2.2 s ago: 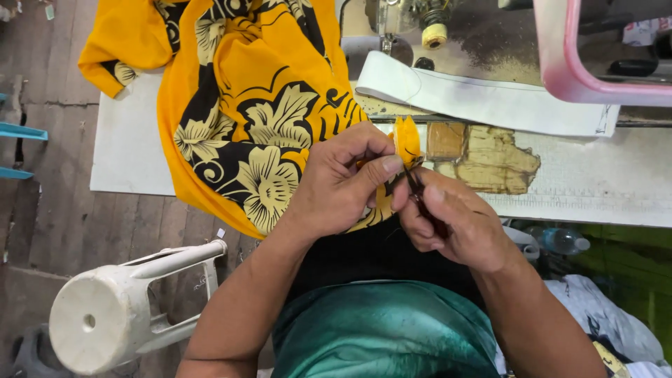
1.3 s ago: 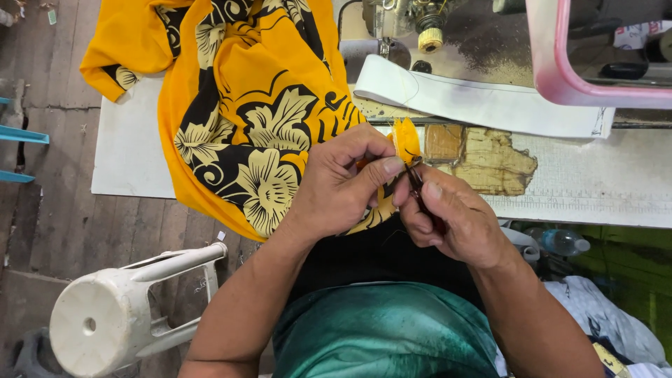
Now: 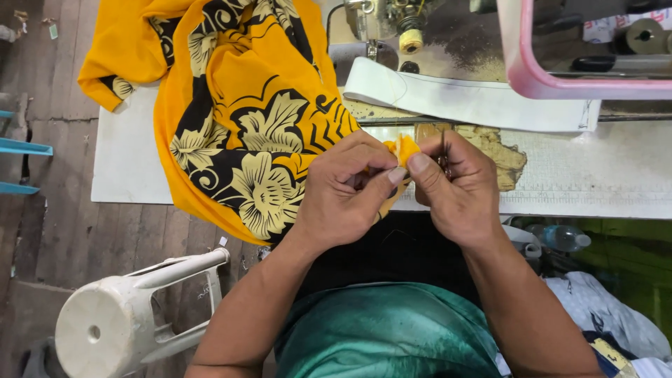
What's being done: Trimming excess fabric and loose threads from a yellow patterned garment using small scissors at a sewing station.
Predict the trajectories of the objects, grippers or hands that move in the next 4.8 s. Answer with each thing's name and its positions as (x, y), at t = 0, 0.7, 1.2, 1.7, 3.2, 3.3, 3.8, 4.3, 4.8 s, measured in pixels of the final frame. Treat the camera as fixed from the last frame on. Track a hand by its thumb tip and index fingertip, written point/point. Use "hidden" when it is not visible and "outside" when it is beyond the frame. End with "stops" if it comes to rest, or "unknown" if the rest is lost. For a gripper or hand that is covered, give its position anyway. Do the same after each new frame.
small dark red thread snips: (444, 161) (441, 150) (413, 192) (415, 189) (442, 156) (451, 152) (445, 159) (445, 149) (417, 195)
left hand: (402, 171)/(400, 175) (387, 159)/(388, 163) (390, 154)/(391, 159) (392, 154)/(391, 162) (397, 166)/(394, 172) (398, 165)/(393, 172) (391, 160)/(392, 164) (391, 156)/(394, 161) (392, 154)/(396, 154)
right hand: (413, 157)/(419, 169) (421, 144)/(410, 138) (428, 183)/(391, 198) (428, 177)/(390, 193) (423, 157)/(411, 150) (426, 152)/(418, 154) (418, 157)/(414, 164) (418, 150)/(413, 154) (432, 178)/(386, 202)

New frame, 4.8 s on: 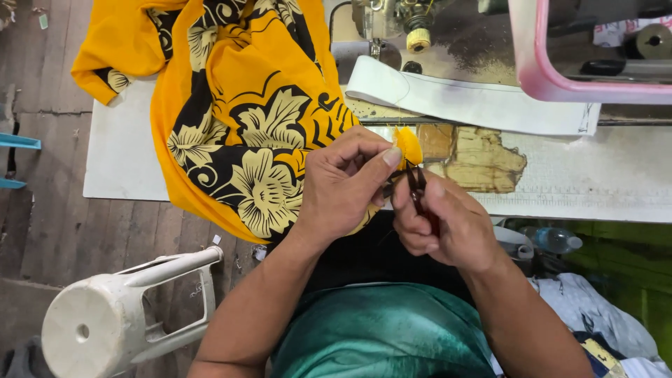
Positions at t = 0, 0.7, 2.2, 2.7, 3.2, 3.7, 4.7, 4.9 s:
small dark red thread snips: (420, 196) (421, 194) (433, 131) (431, 137) (428, 138) (439, 158) (442, 151) (447, 155)
left hand: (396, 154)/(400, 155) (403, 155)/(407, 155) (387, 143)/(383, 159) (369, 131)/(364, 118) (380, 151)/(376, 163) (381, 147)/(386, 155) (397, 139)/(395, 151) (402, 140)/(396, 152)
right hand: (435, 179)/(389, 203) (432, 178)/(391, 199) (407, 134)/(411, 148) (408, 145)/(406, 156) (405, 146)/(408, 160) (406, 147)/(406, 154) (409, 150)/(410, 164) (408, 151)/(410, 166)

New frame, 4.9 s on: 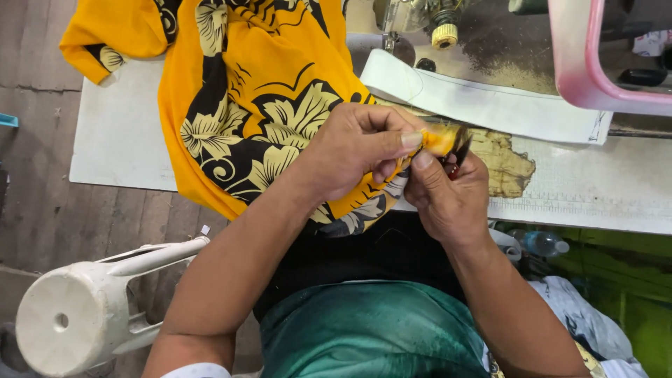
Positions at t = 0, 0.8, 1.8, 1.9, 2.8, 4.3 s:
yellow and black floral garment: (260, 101) (265, 115) (264, 116) (265, 116) stops
small dark red thread snips: (459, 155) (435, 187) (431, 191) (433, 191) (430, 188) (419, 185)
left hand: (418, 137)/(411, 150) (417, 173)/(398, 182) stops
right hand: (419, 149)/(420, 164) (443, 181)/(435, 210) (439, 185)/(430, 212) (442, 186)/(435, 213) (437, 180)/(431, 210) (424, 184)/(444, 212)

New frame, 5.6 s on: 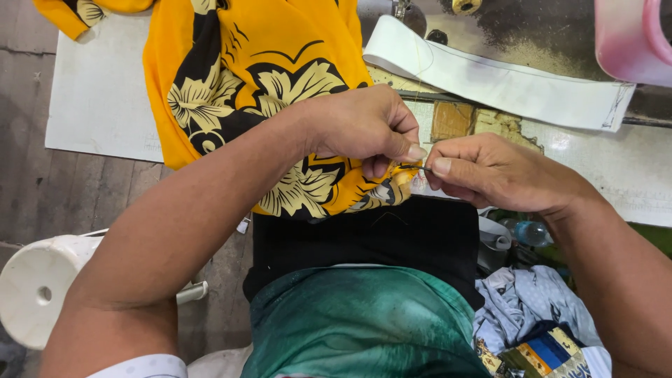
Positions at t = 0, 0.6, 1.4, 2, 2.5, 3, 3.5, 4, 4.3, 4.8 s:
yellow and black floral garment: (264, 78) (262, 78) (248, 75) (241, 78) (247, 74) (248, 71) (243, 69) (246, 68) stops
small dark red thread snips: (425, 169) (417, 169) (434, 119) (434, 113) (442, 112) (451, 101) (434, 167) stops
left hand: (419, 157)/(399, 163) (415, 158)/(396, 163) (381, 109)/(373, 126) (383, 112)/(376, 124) (394, 114)/(384, 124) (401, 112)/(391, 123) (399, 114)/(397, 120) (399, 119)/(402, 118) (401, 120)/(404, 119) (403, 121)/(409, 119)
right hand: (429, 164)/(447, 197) (420, 171)/(440, 198) (410, 122)/(414, 130) (414, 116)/(415, 125) (418, 118)/(420, 124) (426, 107)/(419, 113) (461, 143)/(407, 173) (441, 141)/(402, 167) stops

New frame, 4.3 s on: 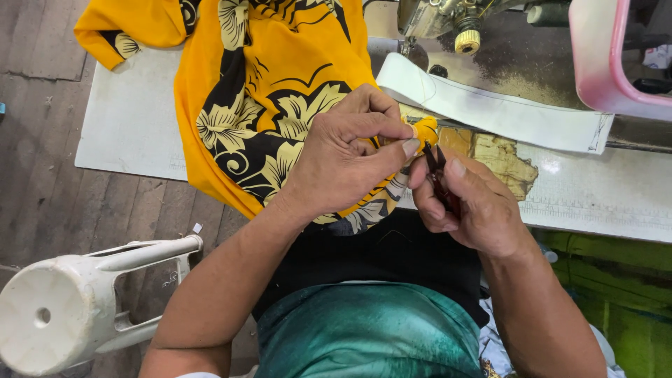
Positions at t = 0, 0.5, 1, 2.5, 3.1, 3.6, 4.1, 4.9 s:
yellow and black floral garment: (280, 99) (281, 98) (280, 98) (279, 98) (275, 99) (279, 96) (273, 108) (241, 104)
small dark red thread snips: (442, 182) (446, 182) (438, 170) (452, 141) (600, 145) (662, 151) (661, 163) (661, 163)
white fabric strip: (494, 114) (494, 114) (494, 114) (494, 114) (494, 114) (494, 114) (494, 114) (505, 97)
left hand: (413, 144)/(416, 143) (415, 145)/(422, 143) (418, 150)/(422, 143) (385, 138)/(398, 132) (303, 156)/(334, 153) (293, 109)/(318, 106) (372, 118)/(377, 114) (302, 90)/(315, 85)
right hand: (450, 160)/(413, 186) (453, 161)/(416, 187) (445, 157)/(421, 189) (422, 153)/(414, 125) (566, 143)/(582, 110) (635, 144)/(669, 117) (475, 201)/(475, 152) (464, 112)/(466, 69)

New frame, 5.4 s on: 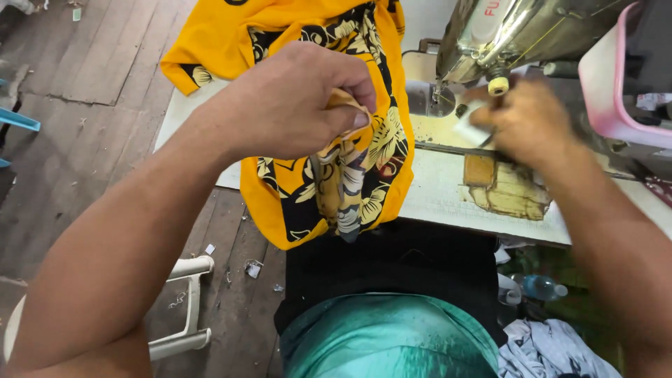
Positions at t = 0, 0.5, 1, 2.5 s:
yellow and black floral garment: (313, 121) (318, 118) (318, 114) (327, 102)
white fabric strip: (481, 121) (521, 98) stops
left hand: (359, 112)/(365, 113) (400, 119)/(410, 129) (339, 196)/(352, 181) (372, 145)/(392, 138)
right hand: (480, 127)/(472, 116) (402, 200)/(412, 136) (429, 160)/(422, 146) (409, 171)/(395, 164)

